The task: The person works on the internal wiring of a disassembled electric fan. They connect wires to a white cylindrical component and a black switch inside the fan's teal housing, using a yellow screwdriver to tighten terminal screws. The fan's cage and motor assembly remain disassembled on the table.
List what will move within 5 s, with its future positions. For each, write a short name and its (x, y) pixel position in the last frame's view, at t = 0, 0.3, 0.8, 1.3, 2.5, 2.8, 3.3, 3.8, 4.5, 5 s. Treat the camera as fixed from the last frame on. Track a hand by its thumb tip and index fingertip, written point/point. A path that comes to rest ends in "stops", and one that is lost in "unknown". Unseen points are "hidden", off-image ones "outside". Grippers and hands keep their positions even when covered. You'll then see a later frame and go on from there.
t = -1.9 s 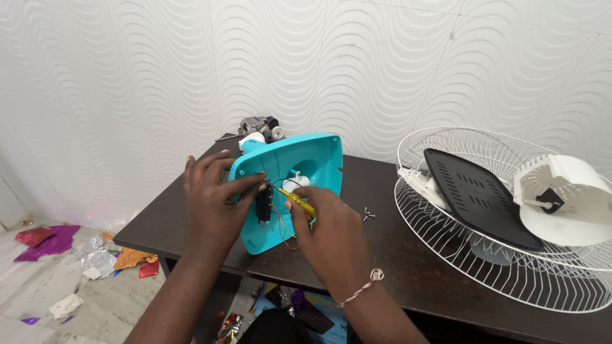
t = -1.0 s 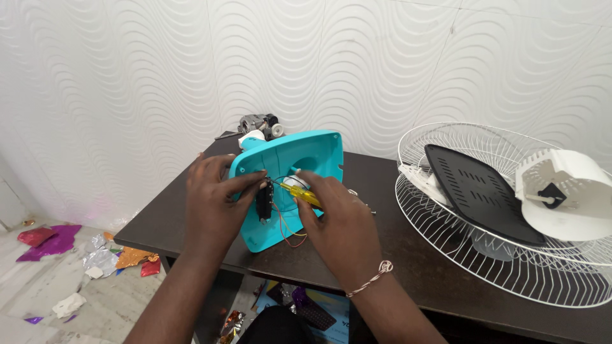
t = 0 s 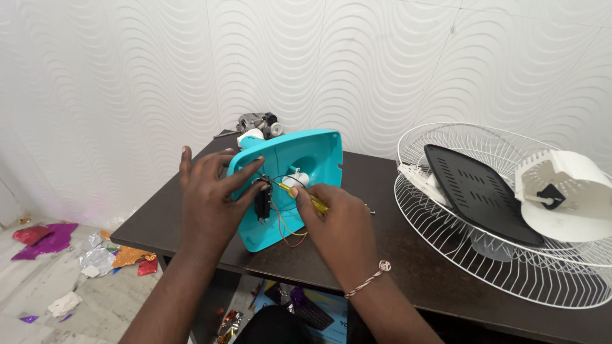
yellow screwdriver: (300, 195) (301, 195) (301, 197) (303, 193) (302, 195) (304, 197) (301, 199) (355, 201) (391, 210) (405, 207)
left hand: (264, 187)/(264, 161) (266, 187)/(266, 170) (266, 186)/(268, 164) (266, 186)/(267, 169) (265, 185)/(265, 168) (265, 187)/(263, 164) (265, 187)/(263, 167) (267, 202)/(253, 177) (276, 218)/(251, 215) (274, 217)/(254, 223)
right hand: (295, 193)/(305, 195) (290, 197)/(303, 194) (295, 202)/(307, 192) (291, 192)/(308, 187) (292, 198)/(315, 186) (298, 198)/(309, 195) (292, 203)/(305, 196) (350, 207)/(358, 198) (389, 213)/(392, 215) (403, 207)/(406, 205)

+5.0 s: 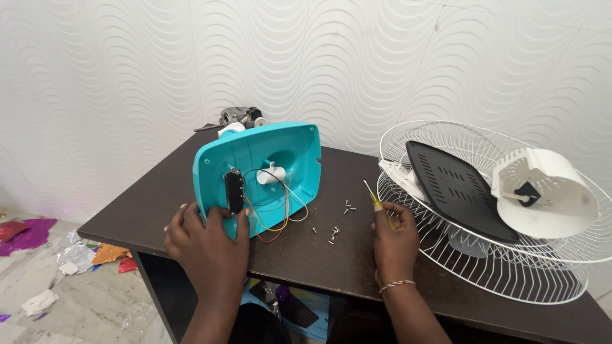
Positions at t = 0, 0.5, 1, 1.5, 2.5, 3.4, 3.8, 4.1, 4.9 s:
yellow screwdriver: (380, 205) (375, 210) (374, 211) (372, 210) (369, 210) stops
right hand: (377, 206)/(381, 204) (374, 208)/(377, 209) (375, 211)/(376, 211) (373, 209)/(374, 209) stops

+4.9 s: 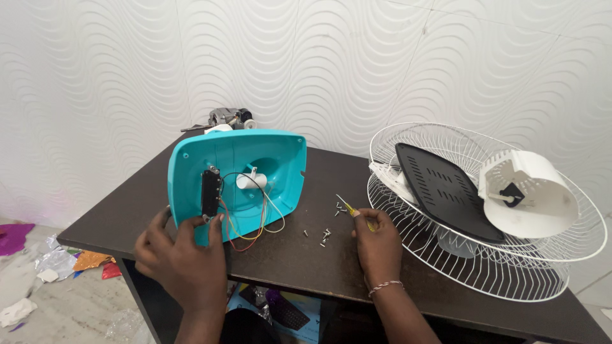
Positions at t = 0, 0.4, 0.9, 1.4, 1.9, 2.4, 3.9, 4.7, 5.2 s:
yellow screwdriver: (356, 214) (357, 214) (368, 219) (360, 222) (357, 221) (350, 223) (347, 223) (343, 218) (343, 218)
left hand: (220, 222)/(200, 225) (212, 222)/(196, 227) (210, 222)/(193, 228) (215, 223)/(198, 228) (217, 224)/(200, 227) (211, 229)/(203, 225) (222, 229)/(214, 223) stops
right hand: (358, 215)/(359, 216) (357, 215)/(359, 216) (360, 218)/(367, 218) (353, 226)/(359, 220) (350, 224)/(358, 220) (342, 230)/(347, 222) (333, 235)/(337, 230) (348, 235)/(349, 232) (333, 246)/(336, 240)

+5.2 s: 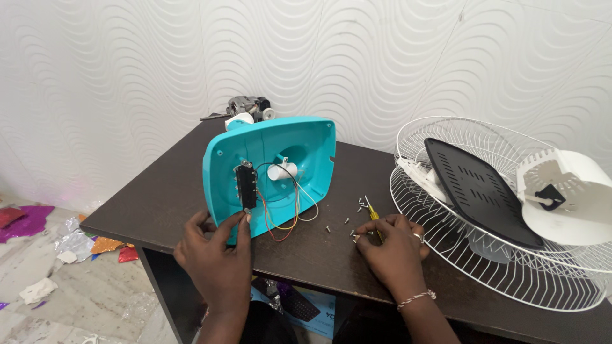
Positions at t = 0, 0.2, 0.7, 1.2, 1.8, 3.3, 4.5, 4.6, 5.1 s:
teal fan base housing: (270, 175) (270, 175) (277, 175) (284, 175) (283, 172) (285, 177) stops
yellow screwdriver: (375, 218) (375, 218) (375, 218) (375, 218) (375, 218) hidden (379, 221) (387, 217) (326, 220)
small silver screw: (352, 233) (353, 234) (353, 234) (338, 226) (266, 213) stops
left hand: (249, 222)/(242, 216) (250, 223)/(235, 222) (254, 218)/(205, 189) (264, 218)/(238, 187) (264, 219)/(235, 186) (267, 220)/(236, 194) stops
right hand: (358, 243)/(360, 237) (357, 241)/(360, 238) (355, 241)/(360, 237) (342, 232)/(342, 228) (271, 218)/(273, 220) (332, 219)/(334, 208) (386, 232)/(397, 223) (392, 233)/(401, 230) (337, 232)/(337, 213)

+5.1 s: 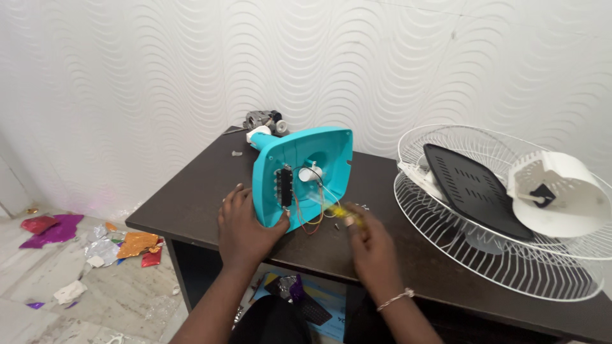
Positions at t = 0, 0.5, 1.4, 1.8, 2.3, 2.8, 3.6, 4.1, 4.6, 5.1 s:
yellow screwdriver: (340, 212) (321, 222) (322, 223) (325, 224) (322, 223) (322, 220) (321, 220) (322, 223) stops
right hand: (350, 223)/(349, 206) (330, 230)/(326, 220) (330, 232)/(327, 220) (327, 232)/(333, 223) (327, 223)/(332, 225) (324, 221)/(335, 225) (321, 217)/(332, 226) (322, 226)/(329, 225) (315, 232)/(324, 222) (311, 224)/(324, 226)

